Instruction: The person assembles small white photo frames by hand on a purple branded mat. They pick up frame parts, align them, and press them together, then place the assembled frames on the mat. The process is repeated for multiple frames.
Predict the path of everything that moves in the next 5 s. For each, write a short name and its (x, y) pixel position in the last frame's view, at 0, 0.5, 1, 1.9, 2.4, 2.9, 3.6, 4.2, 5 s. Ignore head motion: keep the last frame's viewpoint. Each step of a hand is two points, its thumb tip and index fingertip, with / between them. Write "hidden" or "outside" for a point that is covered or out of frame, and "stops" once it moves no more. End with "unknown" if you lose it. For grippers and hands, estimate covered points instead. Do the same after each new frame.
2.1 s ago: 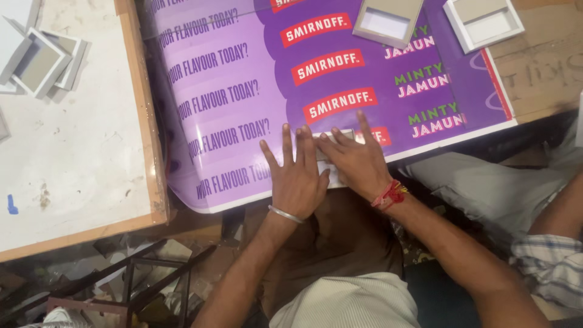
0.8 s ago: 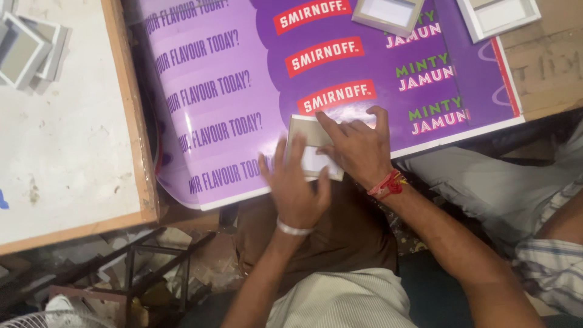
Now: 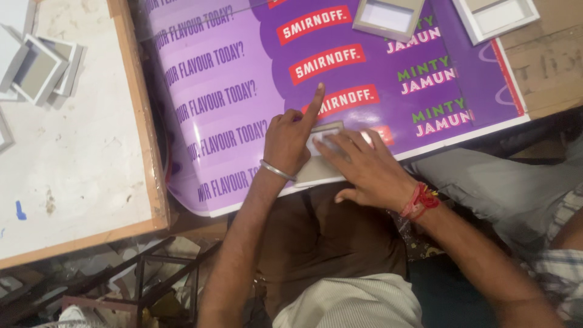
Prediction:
small white and grey cardboard frame: (319, 155) (318, 162) (306, 171) (311, 170) (308, 160) (319, 168) (316, 165) (309, 145) (304, 152)
left hand: (302, 138)/(320, 88) (320, 138)/(315, 101) (307, 165)/(286, 137) (312, 174)/(305, 135) (287, 168)/(255, 139) (281, 164)/(291, 130) (320, 180)/(288, 144) (298, 149)/(275, 111) (295, 158)/(249, 135)
right hand: (339, 200)/(318, 141) (318, 207)/(318, 134) (328, 188)/(312, 154) (334, 188)/(321, 160) (322, 218)/(311, 147) (336, 196)/(314, 138) (326, 189)/(318, 140) (324, 198)/(319, 170) (318, 190)/(305, 132)

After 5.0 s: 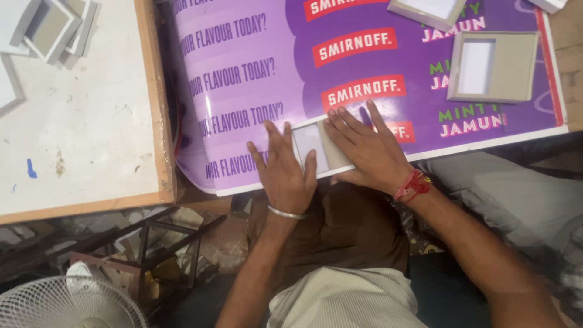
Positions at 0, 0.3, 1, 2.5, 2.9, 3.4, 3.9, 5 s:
small white and grey cardboard frame: (326, 146) (330, 148) outside hidden hidden hidden hidden hidden
small white and grey cardboard frame: (493, 67) (493, 67) (493, 67) (346, 162) (344, 164) (341, 147) (336, 162) (330, 158)
left hand: (314, 151)/(268, 122) (325, 152)/(286, 119) (318, 101)/outside (356, 187)/(352, 132) (352, 178)/(347, 136) (341, 203)/(312, 174) (310, 143)/(336, 103) (318, 179)/(284, 153)
right hand: (335, 185)/(328, 123) (331, 185)/(332, 122) (414, 152)/(453, 119) (369, 184)/(358, 134) (370, 178)/(358, 135) (345, 173)/(360, 132) (350, 192)/(335, 132) (328, 194)/(346, 138)

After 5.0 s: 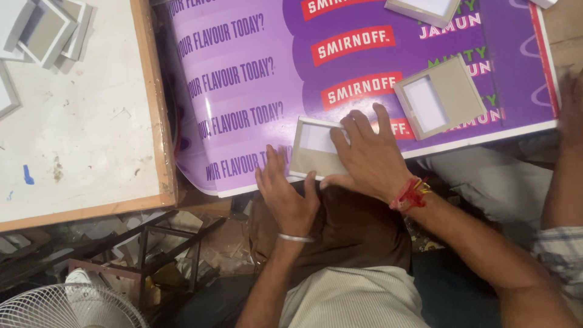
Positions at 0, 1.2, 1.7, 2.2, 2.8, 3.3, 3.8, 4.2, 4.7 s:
small white and grey cardboard frame: (323, 150) (333, 150) (313, 136) (311, 142) (317, 139) (318, 139) outside hidden hidden
small white and grey cardboard frame: (440, 97) (440, 97) (440, 97) (440, 97) (440, 97) (440, 97) (452, 103) (369, 124) (321, 139)
left hand: (313, 173)/(277, 148) (308, 179)/(271, 144) (282, 134)/(268, 102) (329, 151)/(297, 114) (312, 151)/(261, 122) (323, 169)/(275, 110) (307, 63)/outside (341, 160)/(311, 108) (306, 138)/(279, 94)
right hand: (323, 188)/(339, 131) (343, 188)/(331, 124) (330, 199)/(326, 157) (325, 170)/(312, 108) (315, 179)/(328, 104) (323, 171)/(335, 110) (419, 144)/(452, 114) (377, 156)/(406, 108) (348, 185)/(335, 141)

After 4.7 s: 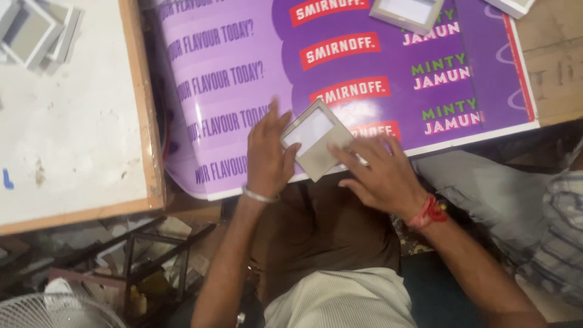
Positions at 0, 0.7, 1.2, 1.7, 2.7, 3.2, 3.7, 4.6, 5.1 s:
small white and grey cardboard frame: (316, 140) (308, 163) (314, 162) (317, 132) (316, 143) (314, 142) (311, 153) (309, 141) (297, 142)
left hand: (301, 141)/(276, 99) (317, 165)/(281, 140) (316, 164)/(288, 139) (303, 161)/(274, 133) (323, 153)/(308, 110) (319, 153)/(283, 116) (285, 135)/(293, 93) (296, 182)/(264, 164) (284, 133)/(254, 98)
right hand: (342, 187)/(329, 143) (325, 186)/(315, 132) (319, 185)/(318, 130) (331, 198)/(329, 162) (330, 165)/(322, 120) (316, 173)/(324, 114) (329, 184)/(304, 114) (302, 181)/(316, 117) (311, 187)/(301, 133)

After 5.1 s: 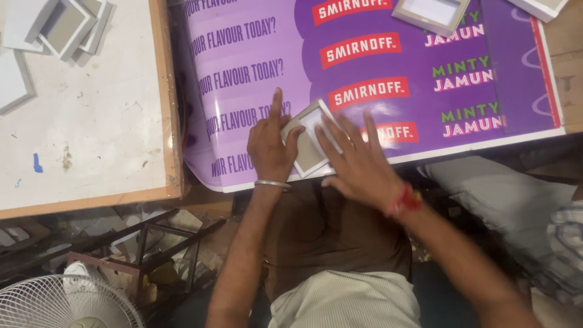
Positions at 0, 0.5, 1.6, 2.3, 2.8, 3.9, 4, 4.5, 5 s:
small white and grey cardboard frame: (315, 138) (322, 146) (318, 116) outside hidden hidden hidden hidden hidden
small white and grey cardboard frame: (432, 6) (432, 6) (432, 6) (448, 6) (349, 127) (356, 136) stops
left hand: (303, 129)/(278, 92) (300, 148)/(280, 123) (317, 154)/(320, 72) (345, 153)/(335, 109) (332, 145)/(315, 102) (370, 163)/(364, 107) (376, 164)/(356, 107) (370, 164)/(343, 105) (349, 167)/(320, 135)
right hand: (326, 184)/(322, 130) (333, 184)/(317, 121) (377, 147)/(388, 100) (426, 52)/(451, 31) (351, 177)/(359, 158) (375, 168)/(367, 115) (378, 172)/(366, 114) (368, 168)/(368, 109) (346, 172)/(361, 118)

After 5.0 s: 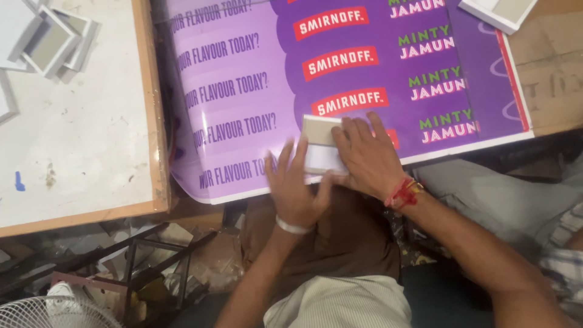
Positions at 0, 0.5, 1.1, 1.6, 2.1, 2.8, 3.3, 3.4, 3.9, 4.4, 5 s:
small white and grey cardboard frame: (332, 146) (316, 149) (311, 157) (309, 161) (307, 157) (309, 158) (300, 148) (290, 149) (303, 155) (306, 152) (302, 153)
left hand: (331, 173)/(301, 143) (304, 146)/(273, 104) (317, 162)/(280, 129) (321, 169)/(296, 130) (291, 149)/(268, 114) (323, 165)/(300, 127) (287, 170)/(259, 155) (287, 158)/(251, 136) (298, 147)/(294, 112) (314, 153)/(280, 122) (297, 153)/(256, 128)
right hand: (330, 177)/(340, 125) (341, 195)/(327, 161) (334, 186)/(318, 136) (331, 185)/(328, 146) (330, 207)/(318, 151) (327, 189)/(315, 130) (304, 194)/(317, 138) (302, 208)/(319, 157) (310, 188)/(301, 124) (305, 190)/(305, 133) (302, 194)/(318, 122)

